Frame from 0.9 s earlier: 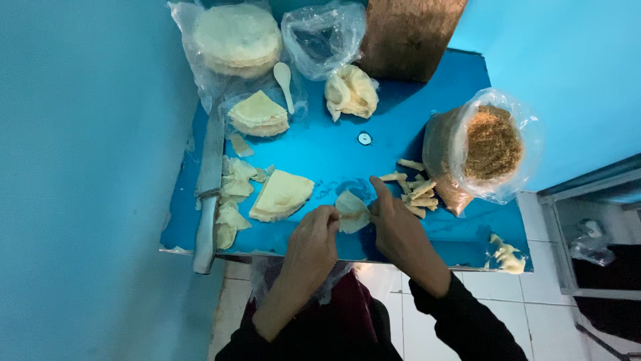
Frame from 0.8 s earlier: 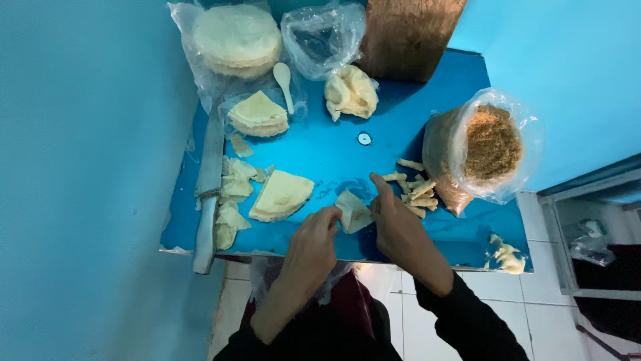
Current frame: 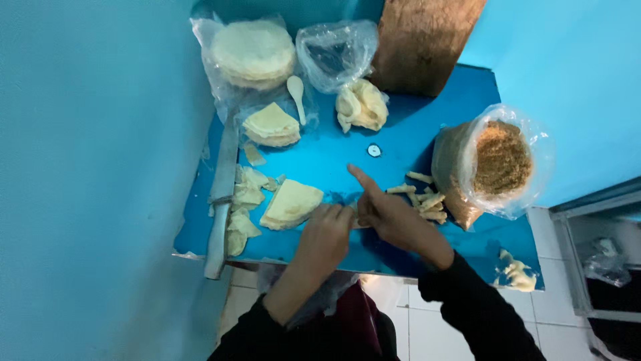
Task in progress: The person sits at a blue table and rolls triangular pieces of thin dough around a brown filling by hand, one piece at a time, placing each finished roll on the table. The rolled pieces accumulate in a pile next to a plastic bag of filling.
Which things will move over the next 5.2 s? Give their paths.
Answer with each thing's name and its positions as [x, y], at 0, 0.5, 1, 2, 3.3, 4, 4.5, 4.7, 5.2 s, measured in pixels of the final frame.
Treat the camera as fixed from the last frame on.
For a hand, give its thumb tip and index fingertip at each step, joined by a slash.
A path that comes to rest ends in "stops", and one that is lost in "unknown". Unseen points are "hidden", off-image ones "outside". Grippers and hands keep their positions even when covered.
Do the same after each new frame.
thin dough wrapper with brown filling: [357, 218] [356, 213] [357, 218] [357, 203] [414, 202] stops
thin triangular dough wrapper: hidden hidden hidden hidden [300, 184] [350, 226] [352, 223] [352, 226] [356, 227]
left hand: [345, 227]/[349, 220] [349, 217]/[342, 218] [341, 222]/[344, 215] [343, 232]/[337, 202] [292, 201]/[274, 184] [342, 226]/[347, 223] [351, 236]/[349, 230] stops
right hand: [363, 220]/[354, 171] [364, 219]/[362, 169] [374, 224]/[359, 181] [380, 215]/[366, 179] [312, 184]/[323, 148] [361, 232]/[381, 201] [362, 234]/[378, 206] [365, 235]/[380, 208] [370, 236]/[386, 209]

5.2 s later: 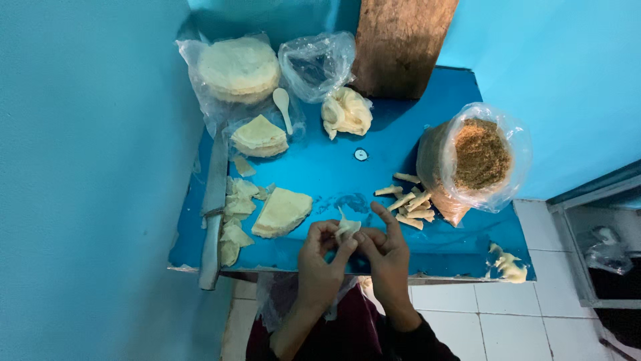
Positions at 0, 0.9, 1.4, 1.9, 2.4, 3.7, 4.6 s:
left hand: [344, 237]/[339, 235] [337, 256]/[342, 242] [333, 265]/[338, 250] [346, 276]/[346, 252] stops
right hand: [361, 237]/[376, 210] [381, 223]/[364, 198] [369, 220]/[342, 202] [518, 285]/[506, 252] [385, 230]/[363, 221] [412, 231]/[391, 225] [508, 208]/[504, 187]

